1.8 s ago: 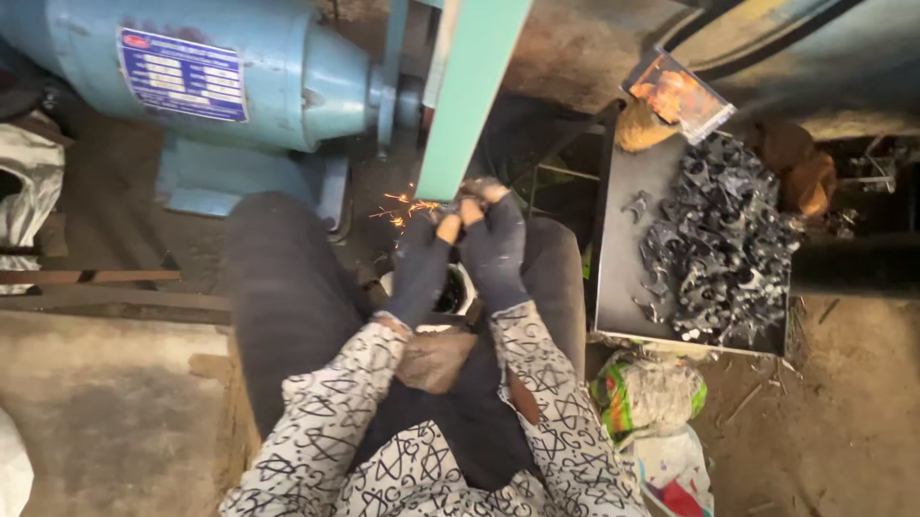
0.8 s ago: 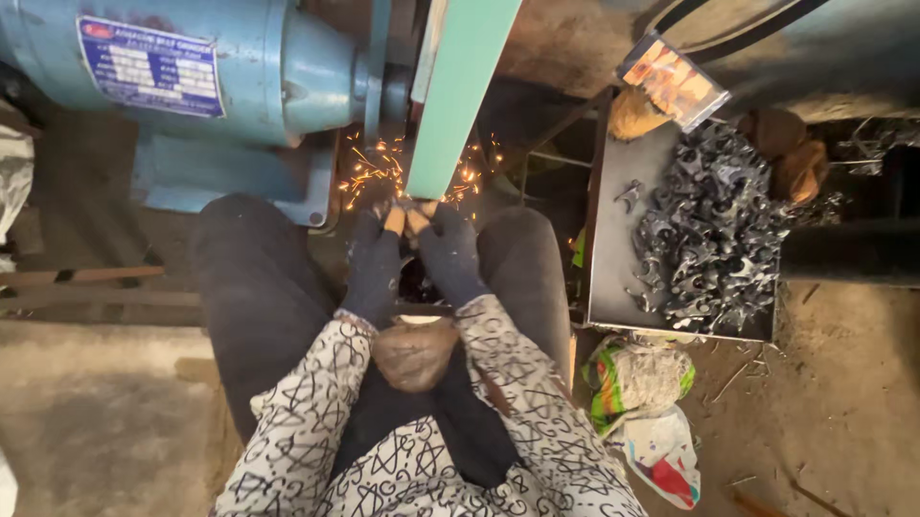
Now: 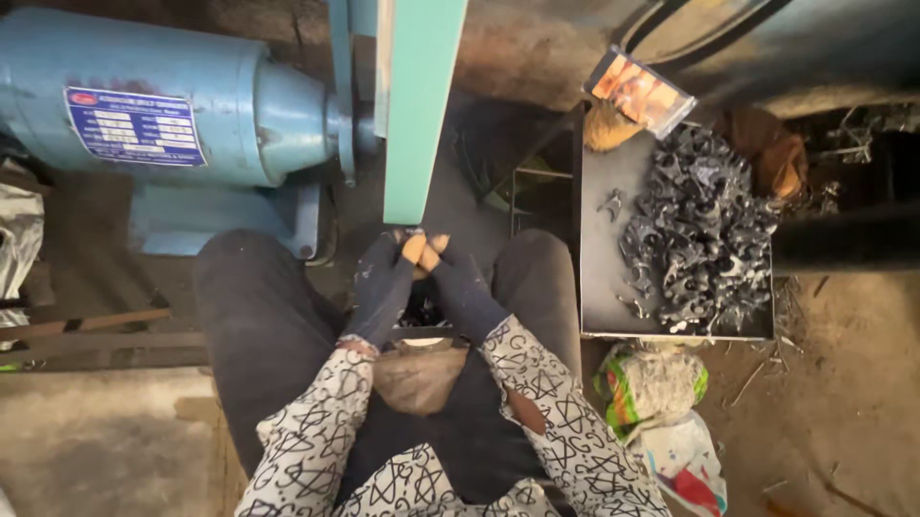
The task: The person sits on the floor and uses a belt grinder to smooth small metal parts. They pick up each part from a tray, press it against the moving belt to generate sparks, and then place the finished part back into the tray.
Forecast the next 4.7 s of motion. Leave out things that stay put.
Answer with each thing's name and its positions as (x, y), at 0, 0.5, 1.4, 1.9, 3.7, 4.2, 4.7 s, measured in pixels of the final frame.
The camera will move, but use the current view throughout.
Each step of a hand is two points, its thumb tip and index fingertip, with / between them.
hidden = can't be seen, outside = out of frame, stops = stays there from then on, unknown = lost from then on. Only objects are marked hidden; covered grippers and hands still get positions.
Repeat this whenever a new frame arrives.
small forked metal part: (611, 203) (611, 203) (611, 203) (611, 203) (539, 206) (414, 261) (418, 231)
left hand: (417, 234)/(421, 235) (399, 235)/(403, 235) (388, 248)/(400, 243) (384, 251)/(408, 248) (447, 275)/(441, 263) (405, 262)/(416, 262) (422, 238)/(421, 239)
right hand: (417, 244)/(409, 239) (408, 238)/(403, 239) (397, 262)/(386, 234) (401, 257)/(393, 241) (553, 197)/(542, 193) (413, 264)/(410, 265) (434, 214)/(433, 203)

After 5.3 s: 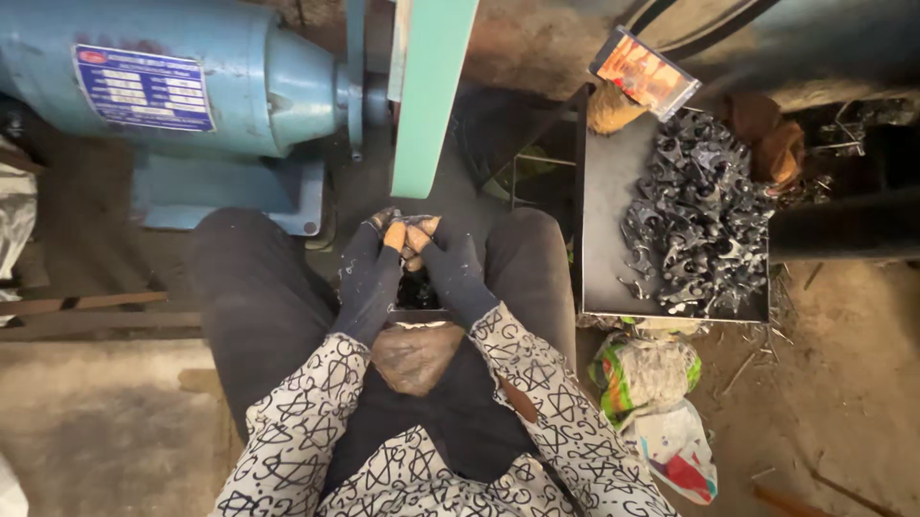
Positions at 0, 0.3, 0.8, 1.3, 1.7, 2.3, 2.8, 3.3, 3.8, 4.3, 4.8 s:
small forked metal part: (408, 220) (397, 205) (395, 201) (424, 210) (413, 207) (403, 199) (410, 219) (408, 229) (405, 201) (408, 201) hidden
left hand: (398, 227)/(401, 212) (384, 211)/(389, 205) (384, 210)/(386, 212) (428, 211)/(431, 220) (420, 208)/(424, 210) (391, 208)/(389, 205) (403, 227)/(411, 219) (398, 224)/(409, 228) (410, 186)/(434, 191) (397, 211)/(397, 211) (454, 257)/(445, 235)
right hand: (413, 231)/(406, 229) (399, 218)/(391, 218) (396, 214)/(395, 210) (429, 226)/(423, 235) (419, 219)/(411, 216) (405, 216)/(403, 215) (401, 244)/(396, 218) (398, 262)/(403, 220) (407, 215)/(396, 210) (409, 214)/(404, 209) (631, 205)/(634, 197)

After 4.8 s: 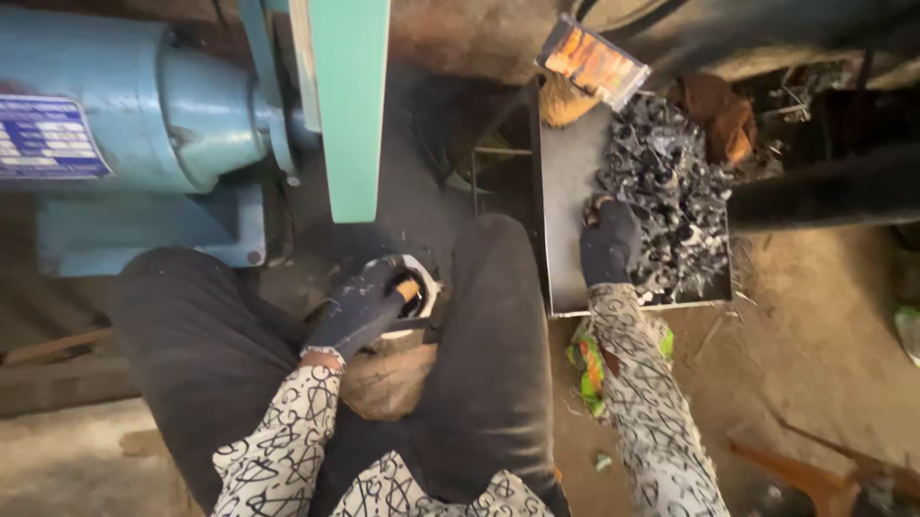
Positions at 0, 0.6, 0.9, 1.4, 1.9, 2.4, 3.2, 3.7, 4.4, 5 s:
small forked metal part: (594, 211) (363, 257) (362, 253) (370, 228) (340, 231) (351, 243) (351, 230) (335, 230) (354, 246) (353, 232)
left hand: (409, 281)/(398, 257) (348, 254)/(354, 248) (355, 248)/(360, 243) (383, 236)/(381, 243) (326, 237)/(332, 234) (337, 244)/(344, 242) (355, 236)/(359, 236) (330, 241)/(337, 237) (346, 249)/(351, 252) (339, 234)/(368, 225)
right hand: (590, 204)/(592, 195) (364, 269)/(377, 258) (366, 254)/(357, 259) (385, 205)/(383, 195) (342, 243)/(340, 239) (358, 262)/(364, 247) (356, 248)/(351, 242) (340, 240)/(335, 235) (343, 270)/(337, 238) (353, 241)/(348, 235)

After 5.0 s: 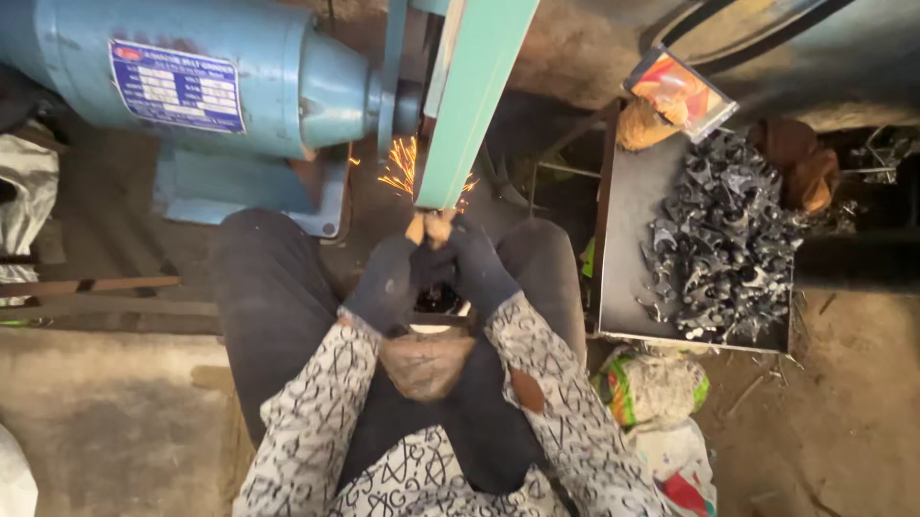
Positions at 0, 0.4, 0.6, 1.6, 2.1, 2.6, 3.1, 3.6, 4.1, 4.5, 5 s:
small forked metal part: hidden hidden hidden (439, 268) (446, 219) (452, 217) (406, 208) (438, 243) (451, 217) (433, 215) (424, 212)
left hand: (419, 216)/(445, 213) (424, 227)/(415, 226) (449, 238)/(444, 225) (430, 256)/(428, 249) (442, 226)/(445, 227) (444, 228)/(438, 225) (397, 213)/(395, 206) (429, 235)/(428, 225) (456, 218)/(465, 221) (434, 218)/(433, 219) (416, 217)/(415, 217)
right hand: (432, 225)/(427, 219) (438, 229)/(433, 220) (493, 240)/(497, 225) (444, 261)/(456, 248) (456, 225)/(456, 217) (457, 221)/(460, 212) (407, 217)/(406, 209) (442, 254)/(440, 250) (457, 228)/(451, 232) (435, 231)/(419, 222) (424, 219)/(419, 214)

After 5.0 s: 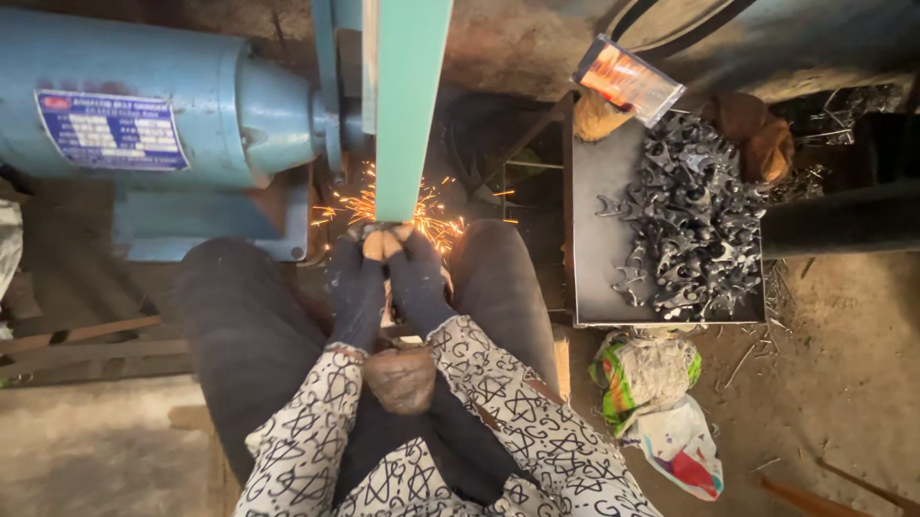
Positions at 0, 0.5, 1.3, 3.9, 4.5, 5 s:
small forked metal part: (384, 227) (401, 253) (398, 260) hidden hidden hidden
left hand: (376, 233)/(376, 233) (387, 256)/(398, 248) (387, 257)/(407, 261) (444, 300)/(425, 285) (443, 302)/(428, 287) (445, 276)/(443, 277)
right hand: (384, 234)/(379, 230) (390, 274)/(379, 244) (389, 291)/(385, 248) unknown

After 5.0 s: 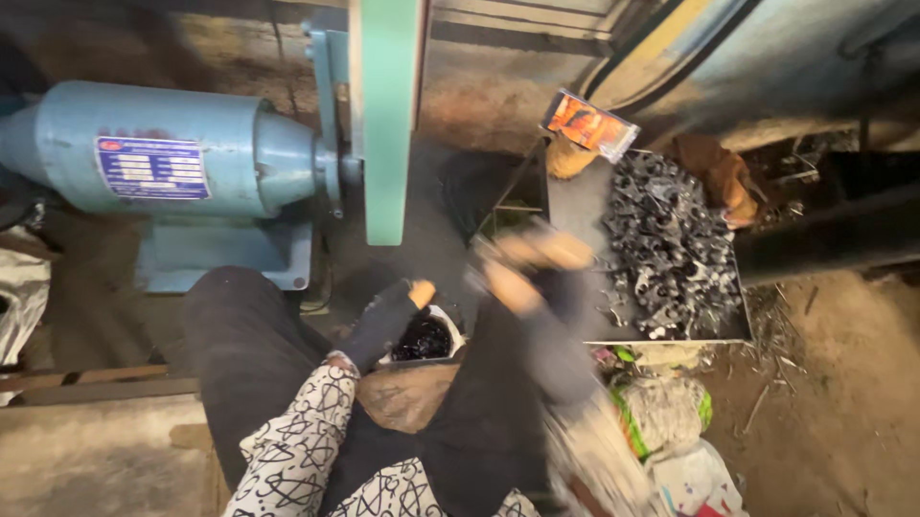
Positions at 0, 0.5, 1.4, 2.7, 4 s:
small forked metal part: hidden (388, 286) (400, 243) (387, 271) (367, 250)
left hand: (429, 285)/(429, 290) (382, 271)/(394, 281) (404, 255)/(405, 256) (390, 259)/(395, 263) (362, 254)/(371, 253)
right hand: (502, 288)/(525, 255) (388, 298)/(393, 277) (409, 227)/(406, 215) (396, 276)/(393, 282) (374, 259)/(371, 254)

